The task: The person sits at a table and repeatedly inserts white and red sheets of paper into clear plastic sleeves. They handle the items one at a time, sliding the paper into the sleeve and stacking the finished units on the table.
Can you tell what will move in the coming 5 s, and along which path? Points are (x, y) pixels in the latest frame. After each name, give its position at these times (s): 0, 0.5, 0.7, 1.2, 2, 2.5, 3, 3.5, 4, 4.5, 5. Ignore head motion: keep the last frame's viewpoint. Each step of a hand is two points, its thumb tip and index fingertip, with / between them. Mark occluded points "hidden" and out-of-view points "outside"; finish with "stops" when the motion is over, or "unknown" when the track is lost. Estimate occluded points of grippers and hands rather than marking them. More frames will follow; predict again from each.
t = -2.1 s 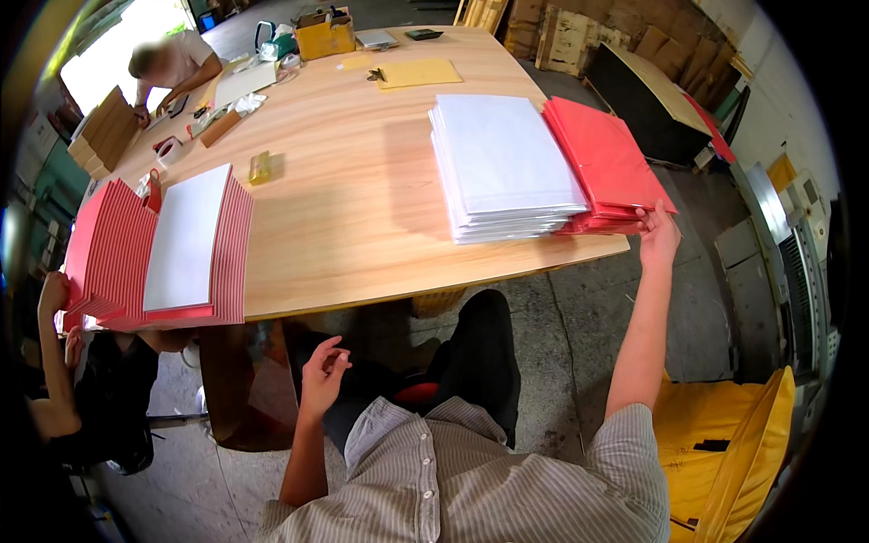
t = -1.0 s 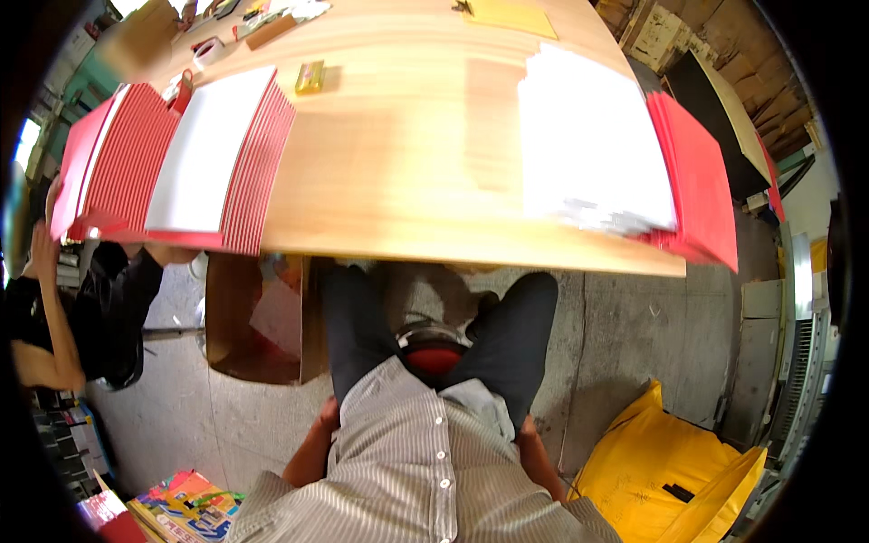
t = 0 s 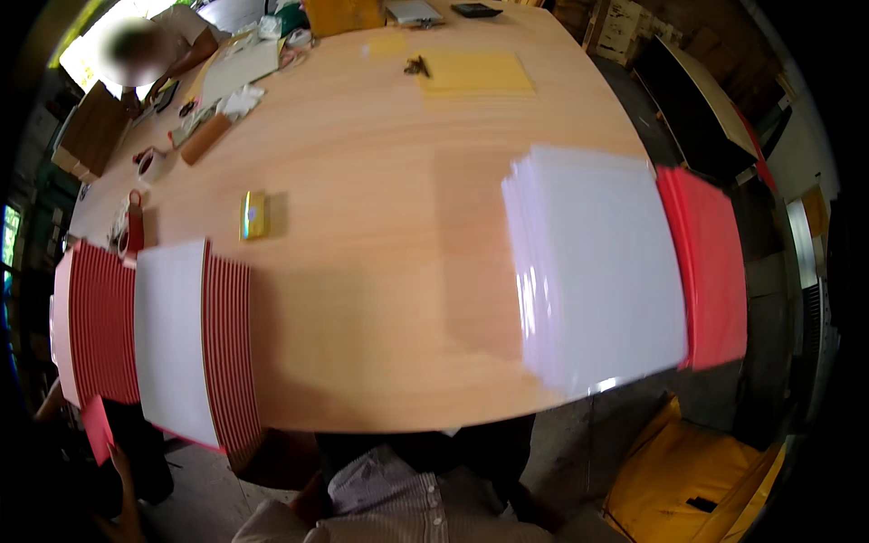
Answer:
left hand: (327, 432)/(342, 434) (321, 431)/(330, 424) (329, 457)/(326, 448) (345, 400)/(330, 372) (326, 462)/(321, 448) (344, 478)/(342, 467) (301, 462)/(293, 450) (241, 460)/(226, 450) (239, 459)/(228, 449) (180, 439)/(170, 432) (137, 412)/(132, 408)
right hand: (518, 426)/(507, 428) (566, 404)/(558, 405) (530, 429)/(528, 427) (451, 377)/(462, 383) (437, 366)/(451, 370) (465, 359)/(467, 351) (454, 344)/(453, 328) (413, 346)/(410, 322) (423, 345)/(418, 324) (435, 339)/(431, 319) (428, 348)/(424, 327)

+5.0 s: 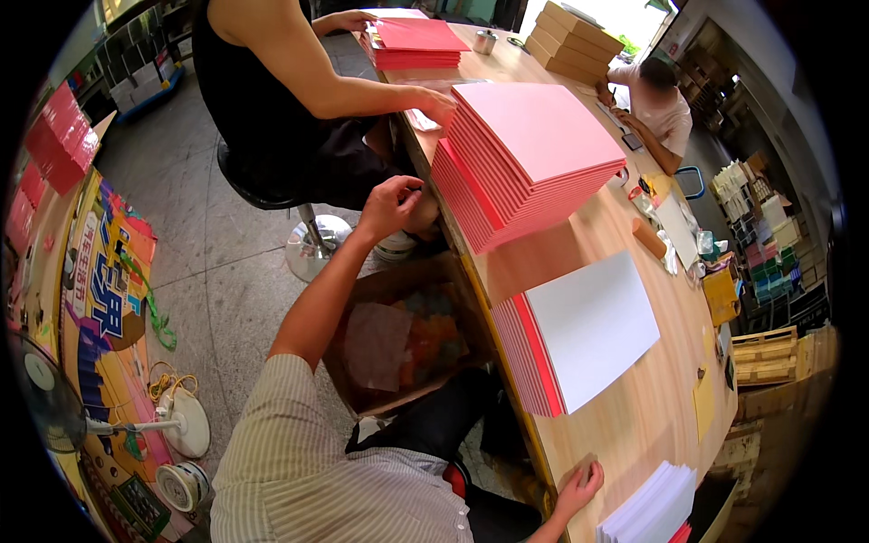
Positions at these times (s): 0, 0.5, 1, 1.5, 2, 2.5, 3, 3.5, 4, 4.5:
stack of clear plastic sleeves: hidden hidden hidden (611, 9) (499, 261) (642, 355) (604, 462) (581, 450) (590, 444) (595, 446)
left hand: (418, 192)/(419, 182) (410, 191)/(411, 186) (384, 123)/(389, 104) (545, 81)/outside (426, 254)/(468, 224) (618, 314)/(657, 302) (612, 480)/(616, 476) (556, 474)/(580, 441) (548, 465)/(572, 432) (585, 449)/(593, 422)
right hand: (582, 473)/(593, 465) (580, 473)/(593, 464) (579, 471)/(591, 463) (578, 468)/(591, 461) (576, 465)/(589, 459) (569, 455)/(583, 437) (641, 486)/(647, 474) (620, 465)/(629, 457) (622, 463)/(637, 462) (601, 483)/(620, 476)

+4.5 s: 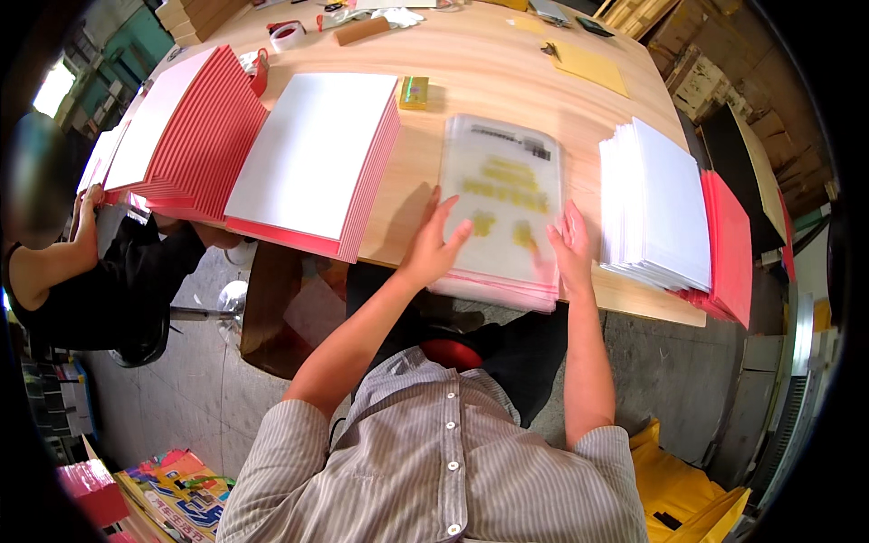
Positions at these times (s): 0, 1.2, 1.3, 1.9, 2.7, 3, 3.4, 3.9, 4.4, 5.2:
sheaf of white paper: (310, 152) (310, 152) (310, 152) (314, 153) (312, 168) (318, 170) (317, 165) (315, 169) (322, 177) (326, 176)
left hand: (469, 226)/(455, 197) (317, 236)/(327, 212) (318, 231)/(326, 213) (315, 220)/(327, 209) (314, 224)/(321, 204) (310, 213)/(318, 197) (316, 221)/(324, 199) (310, 218)/(318, 199) (303, 205)/(317, 186) (307, 220)/(315, 203)
right hand: (547, 229)/(566, 202) (527, 265)/(533, 234) (526, 266)/(532, 234) unknown

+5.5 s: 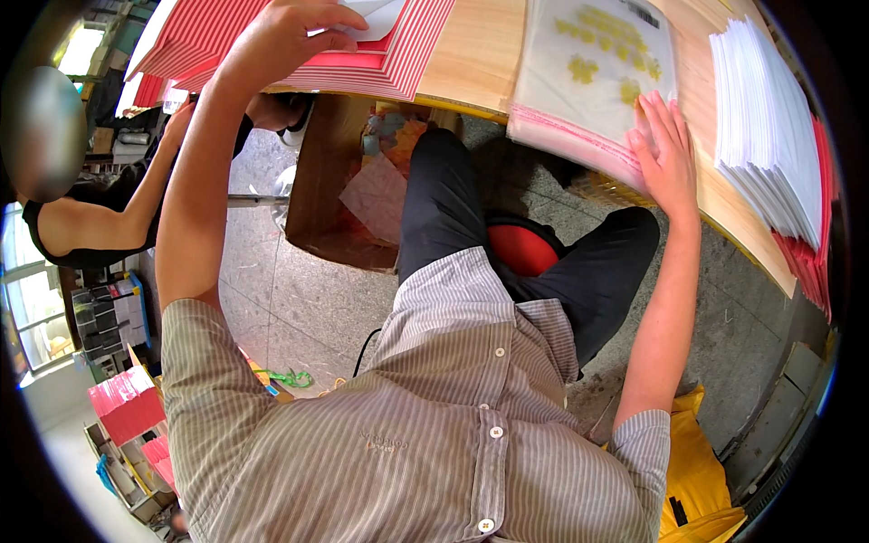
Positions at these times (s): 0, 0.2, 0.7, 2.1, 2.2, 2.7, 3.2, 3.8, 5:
sheaf of white paper: (373, 7) (372, 4) outside outside outside outside outside outside outside
left hand: (342, 38)/(355, 23) (342, 37)/(354, 21) (346, 38)/(358, 22) (355, 54)/(361, 24) (355, 53)/(361, 24) (354, 50)/(359, 23) (345, 37)/(358, 5) (344, 40)/(357, 7) outside
right hand: (636, 133)/(643, 99) (636, 133)/(643, 99) (637, 132)/(648, 95) (372, 51)/(390, 34) (373, 50)/(390, 34) (385, 50)/(394, 40) (380, 39)/(382, 25) (377, 46)/(378, 26) (724, 149)/(781, 117)

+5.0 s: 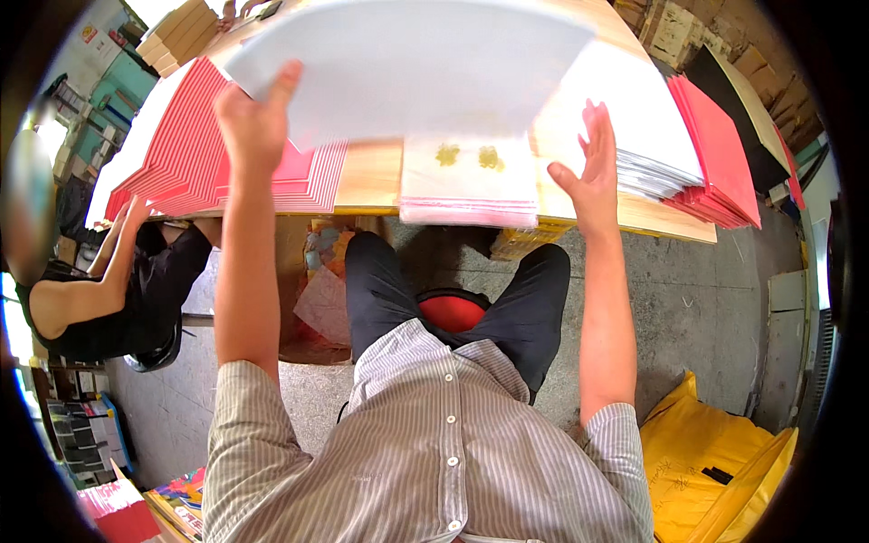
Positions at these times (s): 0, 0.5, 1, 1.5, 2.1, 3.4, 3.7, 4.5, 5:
sheaf of white paper: (414, 71) (485, 150) (499, 141) (563, 295) (514, 311) (500, 302) (535, 301) stops
left hand: (291, 62)/(283, 59) (404, 123)/(404, 110) (418, 123)/(413, 110) (442, 197)/(444, 171) (442, 203)/(447, 183) (443, 188)/(438, 189) (461, 210)/(463, 206) (458, 220)/(474, 212) (457, 227)/(474, 218)
right hand: (546, 163)/(598, 107) (560, 188)/(564, 173) (561, 196)/(569, 177) (599, 350)/(601, 332) (568, 361)/(574, 341) (556, 346)/(561, 330) (572, 357)/(575, 347) (566, 357)/(566, 347) (563, 355)/(567, 345)

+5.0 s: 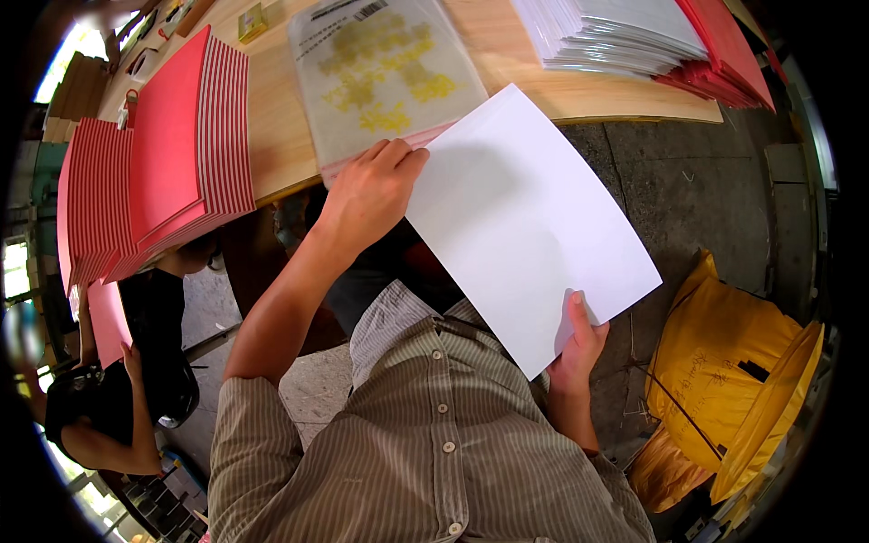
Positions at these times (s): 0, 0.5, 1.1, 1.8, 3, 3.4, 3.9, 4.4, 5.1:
sheaf of white paper: (530, 227) (527, 221) (525, 216) (517, 208) (503, 206) (498, 204) (490, 197) (486, 191) (487, 189)
single clear plastic sleeve: (388, 81) (386, 84) (383, 82) (381, 74) (378, 70) (378, 64) stops
left hand: (402, 174)/(420, 157) (403, 181)/(425, 163) (446, 151)/(440, 116) (430, 139)/(441, 123) (408, 146)/(417, 137) (427, 135)/(436, 128) (433, 139)/(441, 130) (429, 132)/(440, 122) (432, 138)/(446, 125)
right hand: (575, 295)/(577, 277) (580, 285)/(578, 269) (578, 280)/(583, 259) (570, 269)/(573, 249) (555, 268)/(553, 251) (550, 266)/(544, 251) (540, 258)/(532, 240) (536, 250)/(527, 233) (537, 249)/(527, 232)

